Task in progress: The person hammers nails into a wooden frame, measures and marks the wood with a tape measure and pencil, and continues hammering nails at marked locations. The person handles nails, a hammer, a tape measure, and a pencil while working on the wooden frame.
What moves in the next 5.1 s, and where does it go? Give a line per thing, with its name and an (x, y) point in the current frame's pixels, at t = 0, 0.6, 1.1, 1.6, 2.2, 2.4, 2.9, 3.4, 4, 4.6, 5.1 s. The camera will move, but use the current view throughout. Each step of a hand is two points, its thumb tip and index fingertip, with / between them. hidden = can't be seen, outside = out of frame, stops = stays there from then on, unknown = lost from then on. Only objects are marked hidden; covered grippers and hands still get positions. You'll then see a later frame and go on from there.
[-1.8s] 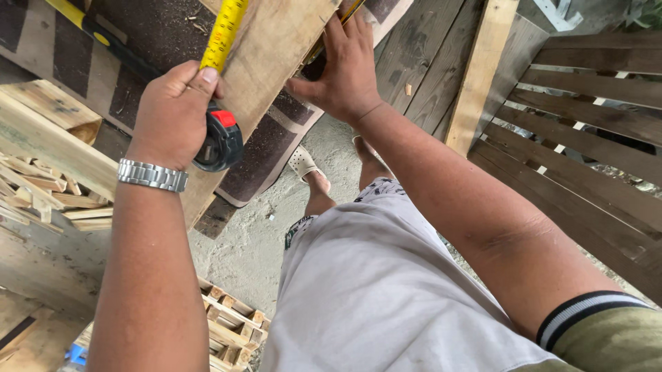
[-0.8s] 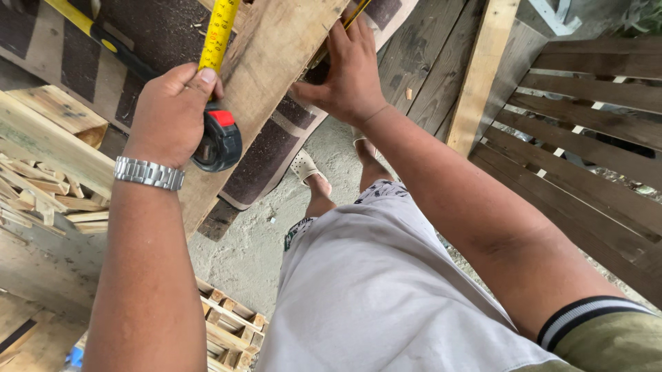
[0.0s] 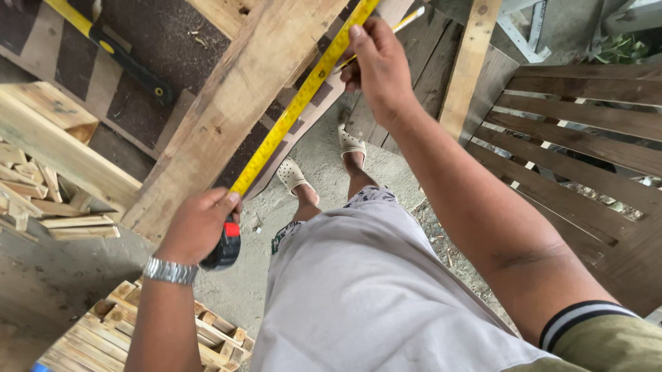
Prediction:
black and red tape measure with yellow blade: (223, 245) (211, 239) (206, 238) (213, 261) (146, 333) (141, 326) (136, 324) (134, 327) (147, 303) (154, 205) (156, 207)
yellow and black pencil: (388, 33) (347, 46) (344, 44) (358, 61) (268, 158) (272, 152) (272, 154) (270, 156) (320, 108) hidden hidden
left hand: (235, 198)/(237, 215) (226, 188)/(229, 205) (224, 186)/(227, 205) (219, 217)/(222, 235) (155, 298)/(164, 306) (153, 290)/(161, 296) (151, 288)/(156, 298) (148, 291)/(154, 301) (139, 269)/(150, 267) (147, 153)/(156, 145) (150, 156)/(160, 152)
right hand: (358, 30)/(350, 35) (353, 5)/(341, 24) (353, 5)/(339, 22) (349, 43)/(343, 49) (240, 162)/(238, 168) (244, 157)/(241, 161) (243, 157)/(240, 162) (238, 160)/(235, 165) (293, 104)/(320, 93) (282, 71)/(301, 78) (289, 70)/(301, 79)

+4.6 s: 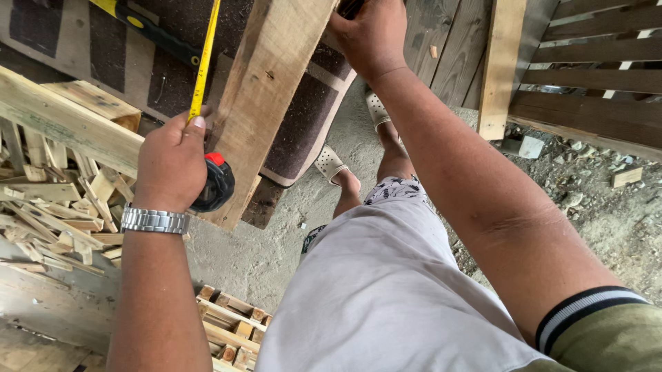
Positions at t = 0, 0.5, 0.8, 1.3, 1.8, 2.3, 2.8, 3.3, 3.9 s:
black and red tape measure with yellow blade: (214, 182) (216, 183) (216, 182) (218, 180) (218, 192) (278, 222) (161, 94) (114, 62) (114, 62)
yellow and black pencil: hidden hidden hidden hidden (466, 21) (514, 61) (497, 37) (400, 2) outside
left hand: (198, 119)/(205, 114) (202, 121)/(210, 120) (204, 121)/(210, 119) (203, 120)/(211, 119) (177, 152)/(187, 155) (194, 195)/(214, 196) (58, 25)/(75, 56) (92, 18)/(72, 3) (110, 142)/(97, 137)
right hand: (322, 3)/(342, 10) (328, 3)/(341, 14) (327, 4)/(341, 12) (324, 4)/(341, 14) (418, 64)/(434, 28) (493, 105)/(484, 98) (510, 83)/(480, 39) (400, 35)/(394, 24) outside

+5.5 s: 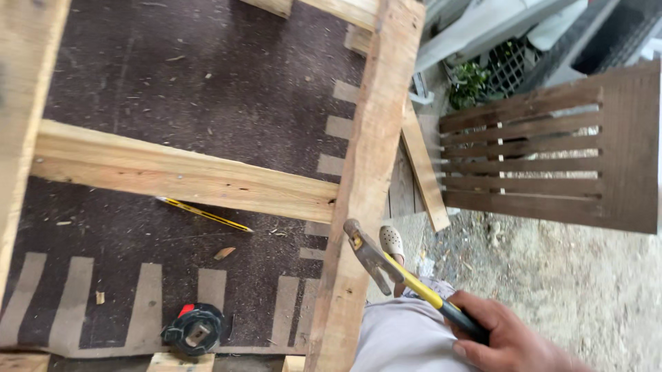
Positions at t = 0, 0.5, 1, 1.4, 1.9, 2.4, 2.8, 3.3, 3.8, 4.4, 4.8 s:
claw hammer with yellow and black handle: (414, 284) (445, 253) (455, 227) (454, 225) (477, 220) (471, 196) (448, 199) (469, 188) (607, 171) (441, 202) (444, 195)
small bunch of nails: hidden hidden hidden (344, 269) (366, 192) (382, 194) (380, 194) (378, 193) (335, 203) stops
right hand: (460, 347)/(457, 327) (475, 315)/(475, 313) (473, 283)/(466, 279) (491, 265)/(482, 262) (514, 251)/(500, 245) (504, 233)/(498, 219) (495, 229)/(490, 216) (506, 225)/(506, 216) (566, 226)/(548, 211) (484, 220)/(485, 217) (489, 221)/(485, 215)

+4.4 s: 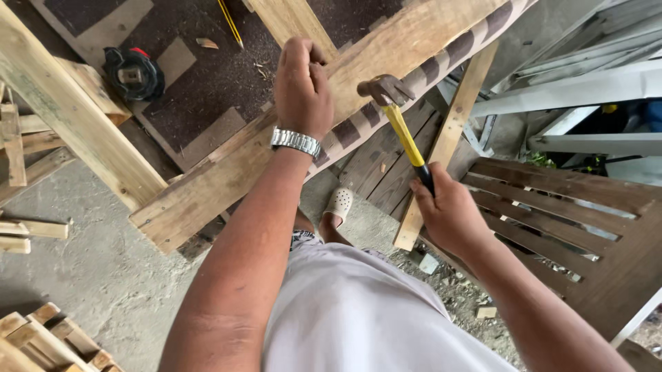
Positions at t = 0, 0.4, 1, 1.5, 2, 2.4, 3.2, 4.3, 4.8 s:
black and red tape measure with yellow blade: (133, 74) (133, 74) (133, 74) (133, 74) (133, 74) (139, 64) (205, 185) (163, 314) (163, 263)
yellow and black pencil: (230, 21) (230, 21) (230, 21) (230, 21) (230, 21) (230, 21) (282, 95) (363, 136) (389, 271)
claw hammer with yellow and black handle: (404, 137) (410, 127) (391, 140) (468, 163) (377, 134) (173, 35) (189, 55) stops
small bunch of nails: (317, 62) (316, 59) (316, 61) (309, 58) (200, 33) hidden hidden hidden hidden
left hand: (308, 61)/(315, 60) (309, 59)/(314, 58) (305, 55)/(312, 59) (299, 59)/(307, 59) (204, 34)/(196, 22) (162, 88)/(103, 44) (186, 161)/(230, 164) (179, 283)/(180, 295) (182, 238)/(171, 251)
right hand: (427, 184)/(432, 191) (429, 184)/(432, 185) (411, 189)/(421, 198) (417, 166)/(427, 172) (371, 180)/(383, 182) (208, 90)/(205, 61) (240, 109)/(249, 108) (323, 171)/(317, 170) (361, 283)/(358, 285)

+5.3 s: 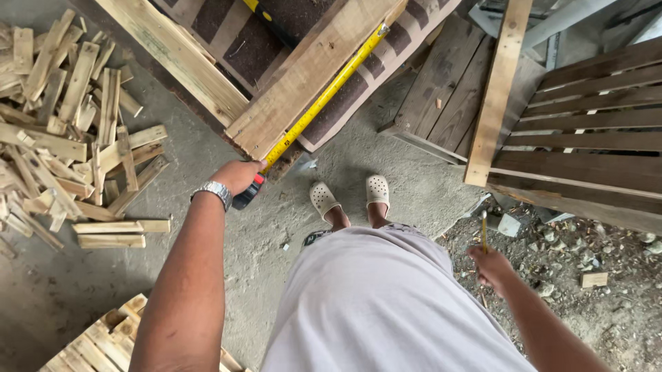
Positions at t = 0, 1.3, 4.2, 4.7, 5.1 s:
black and red tape measure with yellow blade: (247, 191) (250, 193) (261, 197) (265, 263) (157, 266)
yellow and black pencil: (484, 234) (482, 201) (359, 130) (405, 182) (266, 173)
left hand: (264, 164)/(259, 182) (264, 163)/(257, 182) (266, 162)/(261, 168) (264, 232)/(272, 242) (145, 237)/(159, 248)
right hand: (467, 250)/(463, 253) (475, 211)/(467, 220) (319, 137)/(317, 140) (366, 166)/(358, 166) (241, 158)/(229, 151)

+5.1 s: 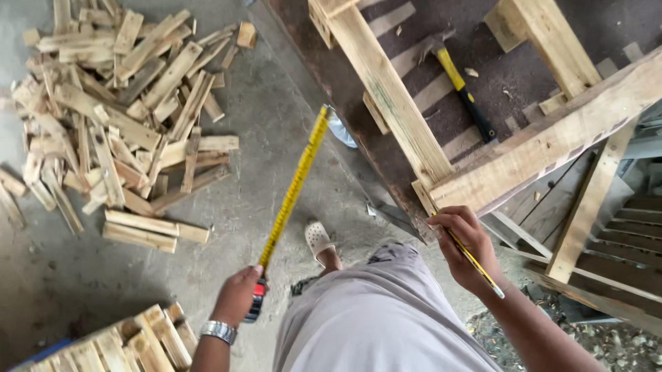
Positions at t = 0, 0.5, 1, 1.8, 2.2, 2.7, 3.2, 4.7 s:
black and red tape measure with yellow blade: (254, 301) (224, 123) (265, 60) (275, 45) (274, 35) (270, 24) stops
yellow and black pencil: (468, 255) (446, 160) (485, 18) outside outside outside outside outside
left hand: (258, 268)/(264, 281) (232, 86)/(232, 101) (287, 32)/(286, 47) (310, 31)/(305, 48) (308, 26)/(299, 38) (310, 17)/(301, 29) stops
right hand: (443, 232)/(432, 223) (427, 138)/(419, 130) (469, 4)/(463, 3) outside outside outside outside outside

